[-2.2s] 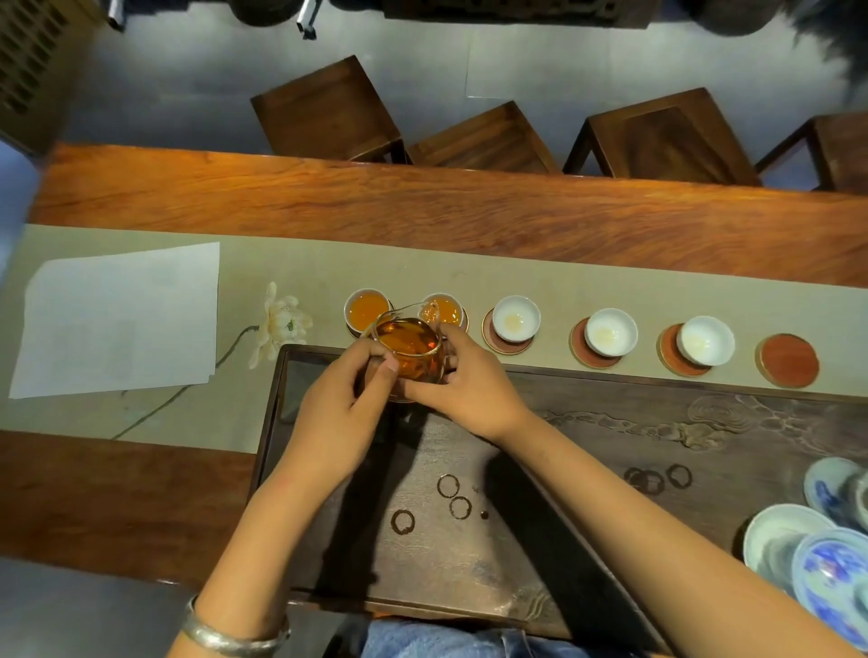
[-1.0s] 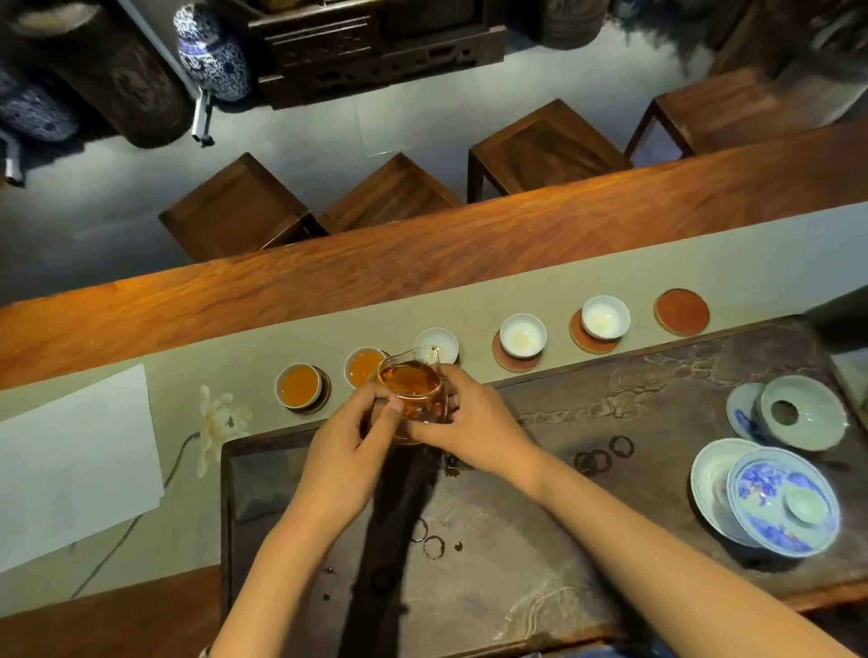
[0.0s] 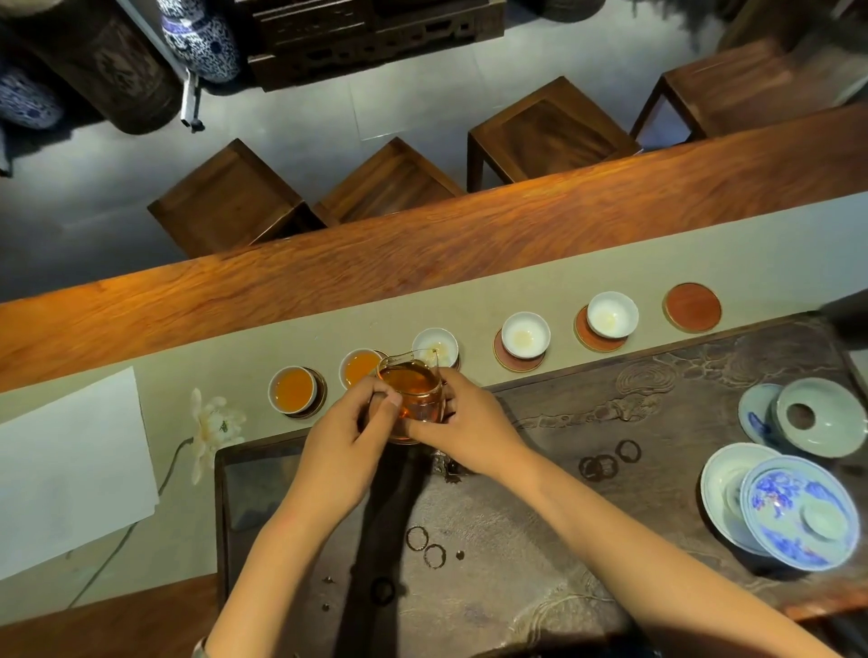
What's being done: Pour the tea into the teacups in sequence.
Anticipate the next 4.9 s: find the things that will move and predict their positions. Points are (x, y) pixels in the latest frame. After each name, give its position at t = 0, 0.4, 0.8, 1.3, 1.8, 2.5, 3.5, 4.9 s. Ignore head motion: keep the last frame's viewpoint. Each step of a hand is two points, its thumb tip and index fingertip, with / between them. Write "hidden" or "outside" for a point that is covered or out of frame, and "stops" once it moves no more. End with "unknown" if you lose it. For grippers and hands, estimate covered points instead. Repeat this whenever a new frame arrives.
left hand: (396, 395)/(407, 408) (395, 397)/(406, 410) (393, 399)/(402, 414) (395, 392)/(405, 407) (395, 391)/(404, 408) (395, 385)/(404, 402) (395, 383)/(402, 402) (400, 440)/(417, 450)
right hand: (392, 424)/(407, 379) (392, 427)/(407, 382) (389, 432)/(403, 387) (389, 427)/(404, 384) (390, 426)/(404, 383) (394, 423)/(406, 382) (392, 420)/(404, 383) (403, 450)/(418, 364)

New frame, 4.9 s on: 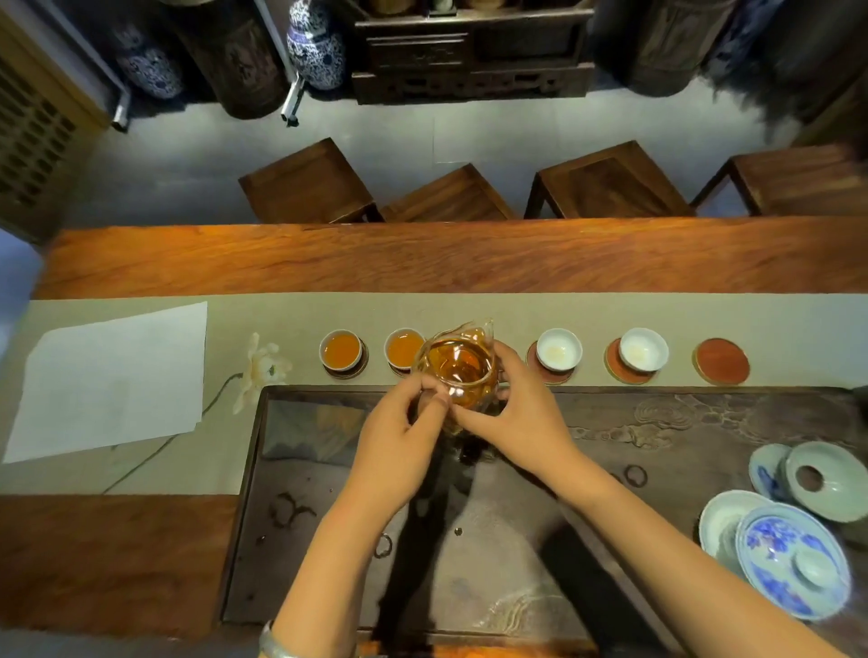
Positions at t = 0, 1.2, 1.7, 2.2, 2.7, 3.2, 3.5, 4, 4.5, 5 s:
glass tea pitcher: (458, 370) (615, 406) (582, 390) (555, 374) (555, 373) (558, 370) (557, 370) (562, 367) stops
left hand: (441, 393)/(455, 403) (605, 433)/(617, 444) (579, 405)/(593, 412) (554, 381)/(569, 388) (555, 373)/(567, 382) (554, 366)/(566, 379) (553, 365)/(562, 378) (556, 360)/(565, 374) stops
right hand: (441, 403)/(466, 339) (598, 446)/(604, 370) (570, 429)/(579, 364) (539, 410)/(550, 359) (540, 404)/(549, 364) (543, 396)/(548, 363) (544, 395)/(548, 362) (546, 390)/(552, 361) stops

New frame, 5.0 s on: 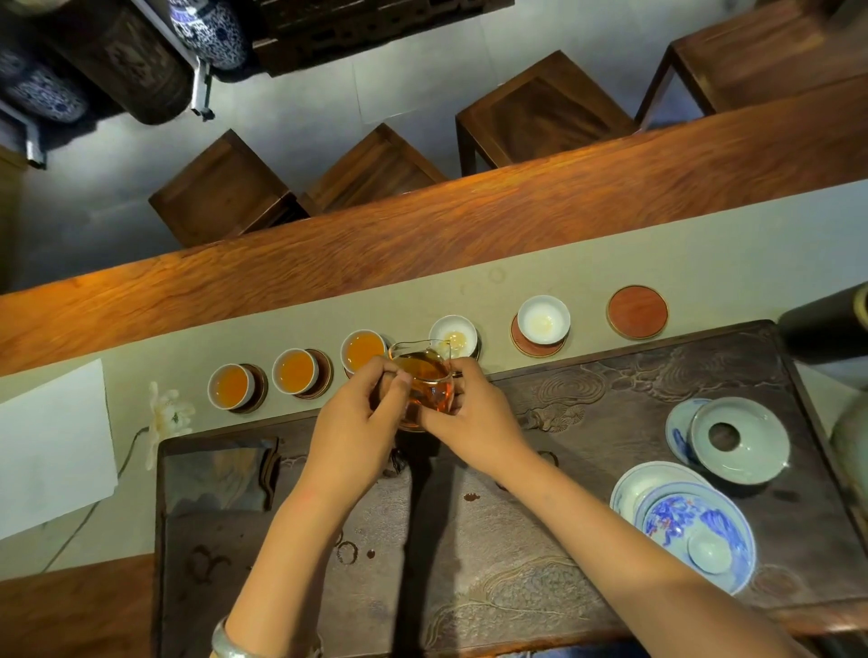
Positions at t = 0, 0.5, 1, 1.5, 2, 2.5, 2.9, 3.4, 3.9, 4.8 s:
glass tea pitcher: (423, 380) (423, 382) (423, 384) (425, 383) (424, 383) (423, 384) (423, 383) (424, 382) (438, 361) (528, 352)
left hand: (405, 373)/(412, 390) (405, 371)/(412, 388) (406, 366)/(413, 385) (409, 366)/(416, 383) (408, 365)/(411, 387) (408, 363)/(410, 386) (409, 361)/(411, 386) (409, 361)/(407, 387) (418, 372)/(431, 384) (515, 349)/(524, 362)
right hand: (398, 409)/(426, 371) (398, 408)/(428, 375) (398, 407)/(428, 369) (401, 408)/(429, 371) (401, 407)/(427, 374) (404, 407)/(427, 374) (406, 407)/(427, 375) (401, 404)/(428, 371) (413, 401)/(448, 342) (502, 382)/(535, 334)

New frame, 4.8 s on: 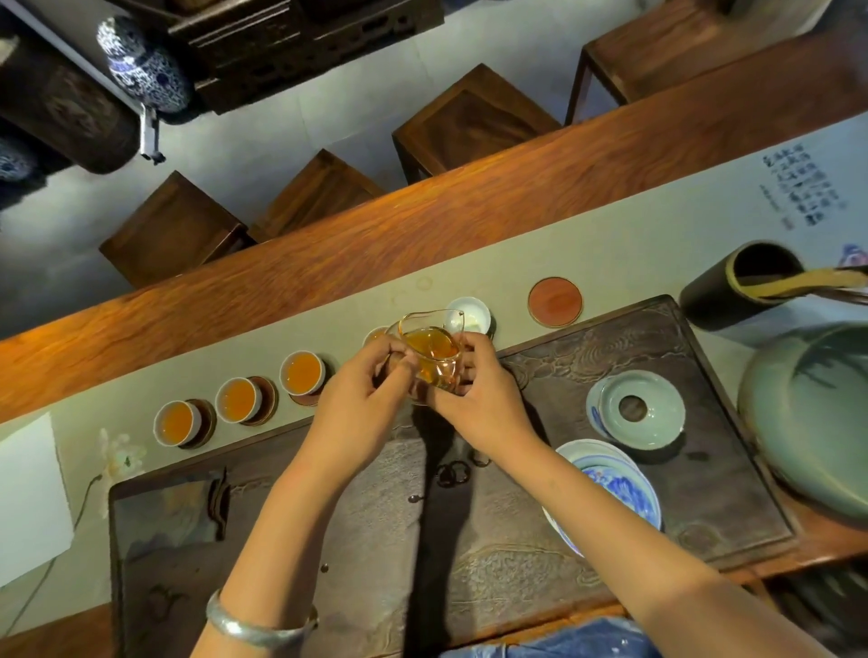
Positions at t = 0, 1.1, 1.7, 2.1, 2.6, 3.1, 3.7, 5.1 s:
glass tea pitcher: (429, 353) (434, 338) (436, 342) (435, 341) (434, 341) (436, 338) (436, 336) (441, 330)
left hand: (413, 352)/(424, 362) (422, 316)/(414, 340) (426, 316)/(415, 341) (428, 313)/(416, 337) (428, 312)/(415, 334) (433, 307)/(417, 330) (437, 303)/(415, 329) (446, 297)/(425, 315)
right hand: (407, 384)/(438, 335) (411, 357)/(443, 328) (415, 365)/(443, 340) (415, 362)/(440, 337) (414, 360)/(438, 335) (416, 357)/(440, 333) (416, 356)/(442, 333) (418, 349)/(441, 327)

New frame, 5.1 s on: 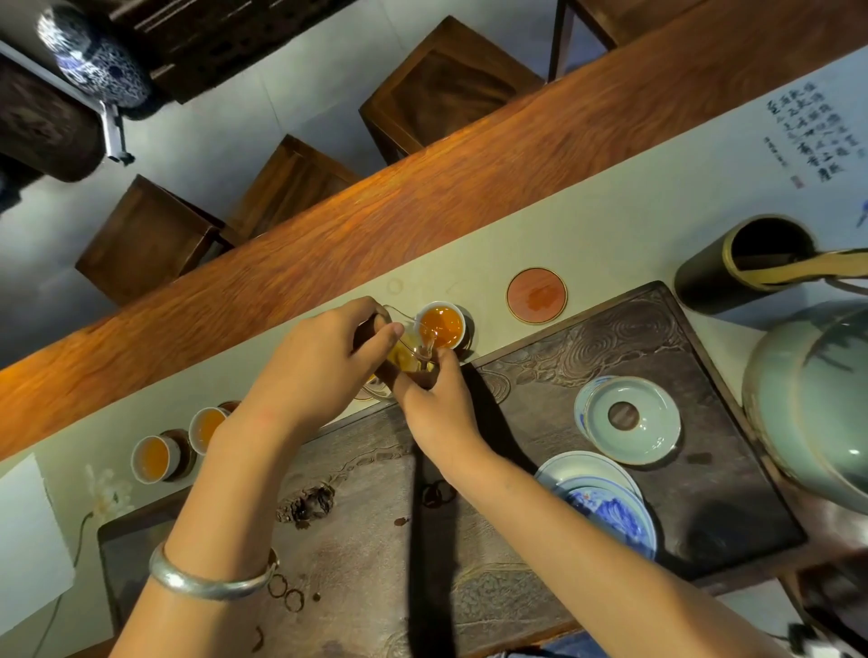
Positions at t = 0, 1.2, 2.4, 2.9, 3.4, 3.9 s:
glass tea pitcher: (407, 347) (392, 364) (135, 642) outside outside (148, 657)
left hand: (400, 321)/(380, 341) (353, 390)/(372, 390) outside outside outside outside
right hand: (383, 371)/(410, 340) (366, 410)/(419, 335) outside/(146, 602) outside/(124, 642) outside/(139, 621) outside/(167, 602)

